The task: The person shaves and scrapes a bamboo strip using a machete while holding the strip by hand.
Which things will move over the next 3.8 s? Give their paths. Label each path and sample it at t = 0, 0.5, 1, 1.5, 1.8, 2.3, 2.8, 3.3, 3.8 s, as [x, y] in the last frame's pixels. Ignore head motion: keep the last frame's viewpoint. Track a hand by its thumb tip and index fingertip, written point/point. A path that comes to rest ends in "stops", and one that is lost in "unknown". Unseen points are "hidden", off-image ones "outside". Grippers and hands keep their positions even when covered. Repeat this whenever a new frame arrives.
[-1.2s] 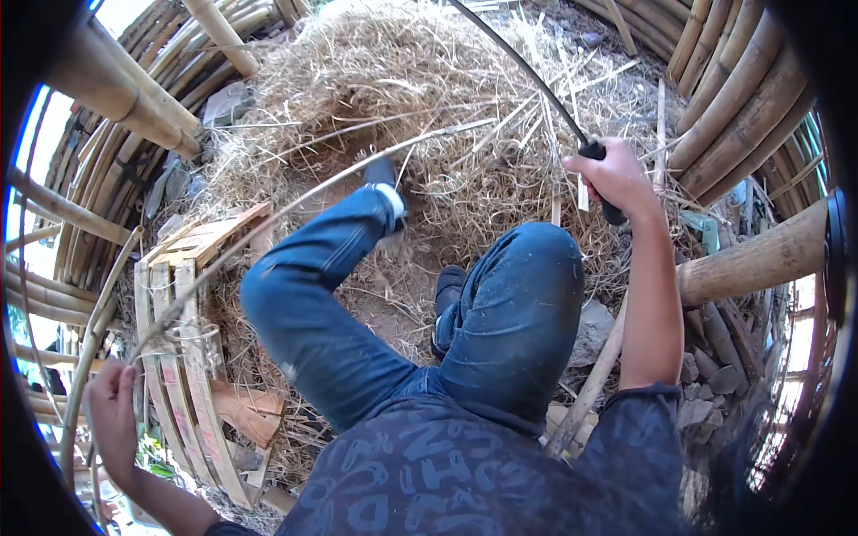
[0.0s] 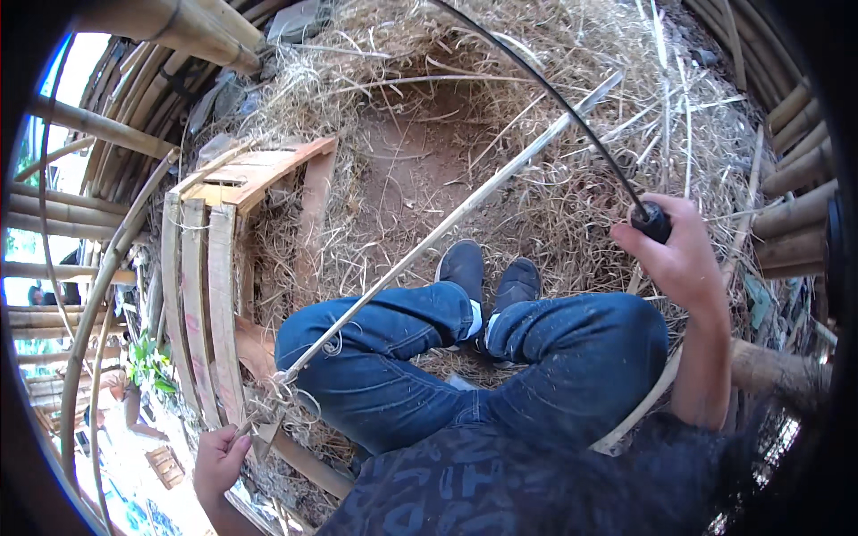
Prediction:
machete with black handle: [563, 105] [573, 188] [565, 260] [584, 223] [541, 279] [565, 272] [593, 236] [665, 164] [618, 198]
long thin bamboo strip with curled shavings: [436, 234] [565, 270] [589, 317] [581, 300] [583, 282] [560, 283] [575, 277] [568, 255] [579, 249]
left hand: [246, 439]/[242, 452] [345, 424]/[342, 434] [349, 431]/[335, 435] [374, 439]/[354, 449] [371, 458]/[364, 464] [372, 459]/[370, 460] [399, 386]/[390, 371] [440, 102]/[425, 81] [451, 92]/[437, 73]
right hand: [615, 230]/[634, 242] [661, 319]/[681, 311] [650, 351]/[672, 349] [651, 324]/[667, 324] [640, 338]/[659, 335] [655, 325]/[676, 320] [676, 305]/[693, 303] [707, 266]/[718, 271] [696, 276]/[708, 284]

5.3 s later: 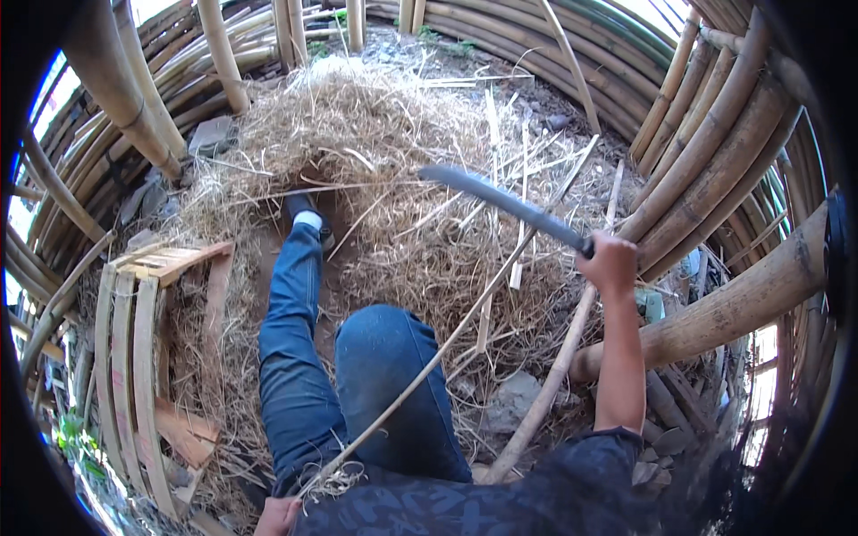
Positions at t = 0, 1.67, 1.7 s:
machete with black handle: [516, 206] [611, 188] [586, 147]
left hand: [287, 386]/[278, 375] [299, 503]/[299, 507] [298, 503]/[299, 509]
right hand: [584, 250]/[593, 252] [615, 234]/[618, 241] [615, 231]/[620, 236]

